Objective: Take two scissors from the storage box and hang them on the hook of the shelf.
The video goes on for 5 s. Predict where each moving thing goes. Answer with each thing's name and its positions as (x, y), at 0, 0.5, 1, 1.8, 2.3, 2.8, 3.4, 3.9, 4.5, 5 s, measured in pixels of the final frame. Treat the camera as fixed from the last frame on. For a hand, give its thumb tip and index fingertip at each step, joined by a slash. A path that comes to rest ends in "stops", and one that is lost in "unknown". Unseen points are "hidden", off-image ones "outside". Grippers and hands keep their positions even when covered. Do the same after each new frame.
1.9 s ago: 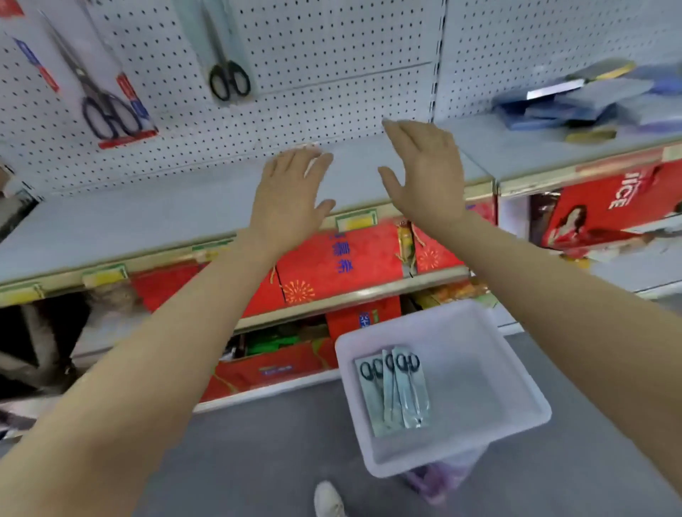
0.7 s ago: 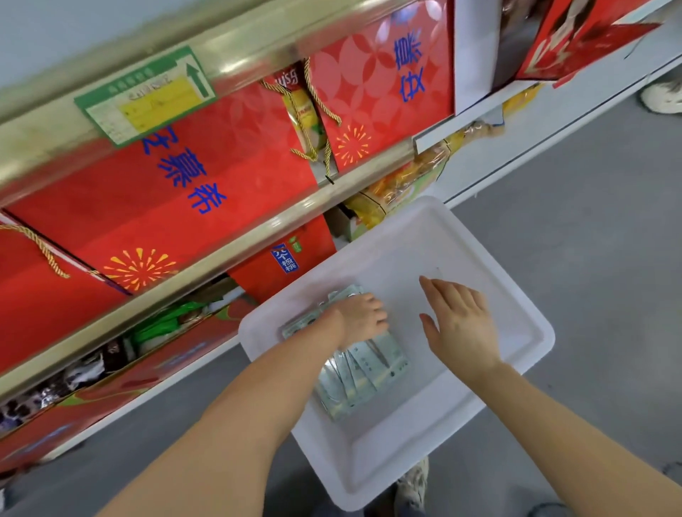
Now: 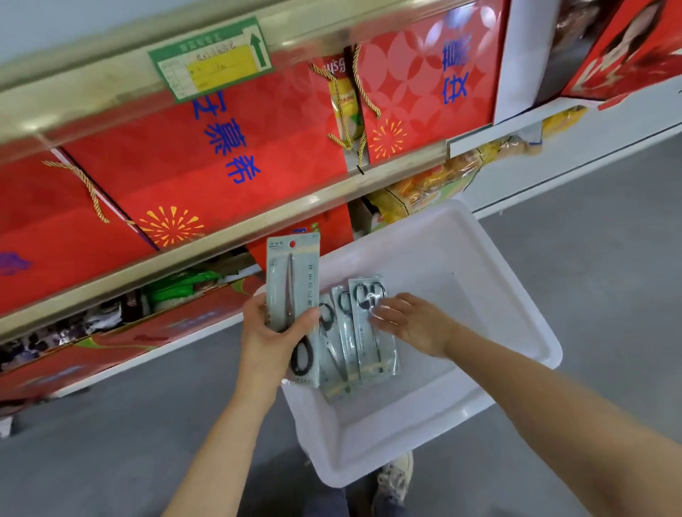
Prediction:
scissors in pale green pack: (293, 309) (301, 344) (281, 328) hidden hidden hidden hidden hidden hidden hidden
scissors in pale green pack: (373, 326) (394, 326) (410, 330) hidden hidden hidden hidden hidden hidden hidden
left hand: (316, 310)/(279, 291) (315, 341)/(284, 325) (273, 343)/(259, 322) unknown
right hand: (422, 339)/(388, 318) (420, 338)/(394, 308) (402, 320)/(388, 283) unknown

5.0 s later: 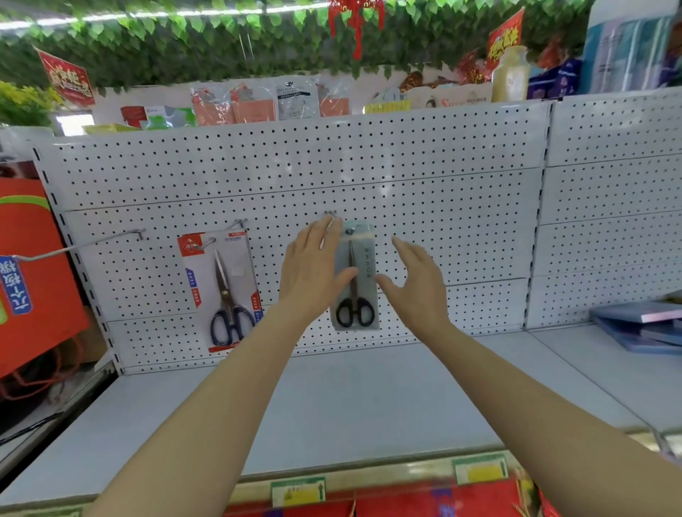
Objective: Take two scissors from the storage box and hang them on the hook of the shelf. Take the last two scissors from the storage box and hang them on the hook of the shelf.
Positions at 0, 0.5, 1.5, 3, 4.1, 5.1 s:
scissors in pale green pack: outside outside outside outside (496, 481) (368, 290)
scissors in pale green pack: outside outside outside outside (595, 497) (430, 328)
left hand: (354, 263)/(334, 213) (433, 336)/(417, 269) outside outside (462, 445)/(395, 400) (371, 286)/(325, 253)
right hand: (376, 272)/(395, 236) (490, 338)/(506, 282) outside outside (564, 476)/(592, 403) (417, 319)/(456, 273)

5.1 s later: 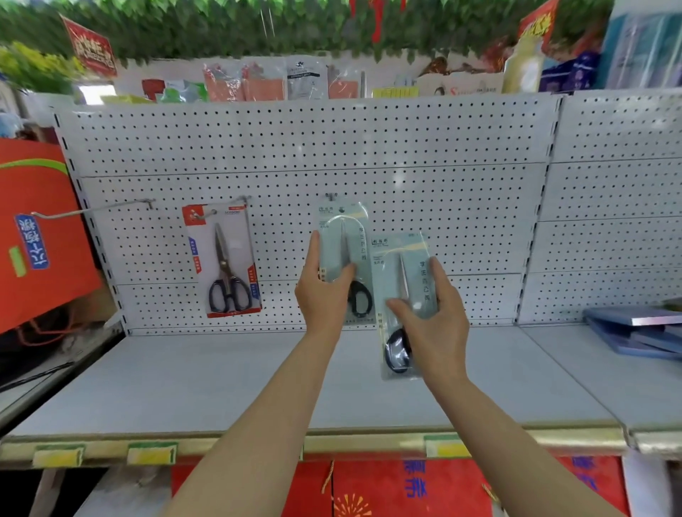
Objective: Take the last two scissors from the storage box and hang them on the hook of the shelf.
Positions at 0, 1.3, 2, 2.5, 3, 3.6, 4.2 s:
scissors in pale green pack: (405, 306) (345, 263) stops
left hand: (355, 264)/(315, 231) (348, 237)/(330, 201) (344, 253)/(328, 202) (412, 362)/(407, 301) outside outside outside
right hand: (393, 296)/(434, 256) (337, 255)/(371, 228) (370, 258)/(395, 219) (480, 354)/(494, 302) (579, 514)/(584, 467) outside outside

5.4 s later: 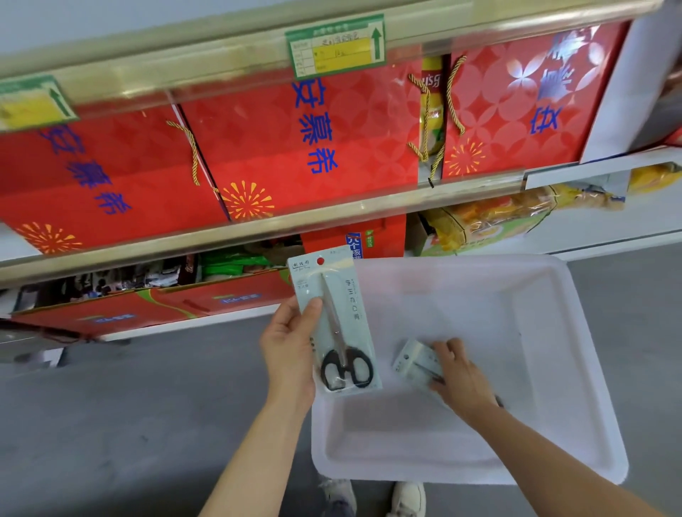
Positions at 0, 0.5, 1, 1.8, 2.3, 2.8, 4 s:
scissors in pale green pack: (335, 322) (297, 288) hidden hidden hidden hidden hidden
scissors in pale green pack: (437, 373) (455, 349) hidden hidden hidden hidden hidden
left hand: (321, 303)/(320, 292) (279, 240)/(236, 197) unknown
right hand: (429, 378)/(433, 347) (416, 298)/(454, 229) unknown

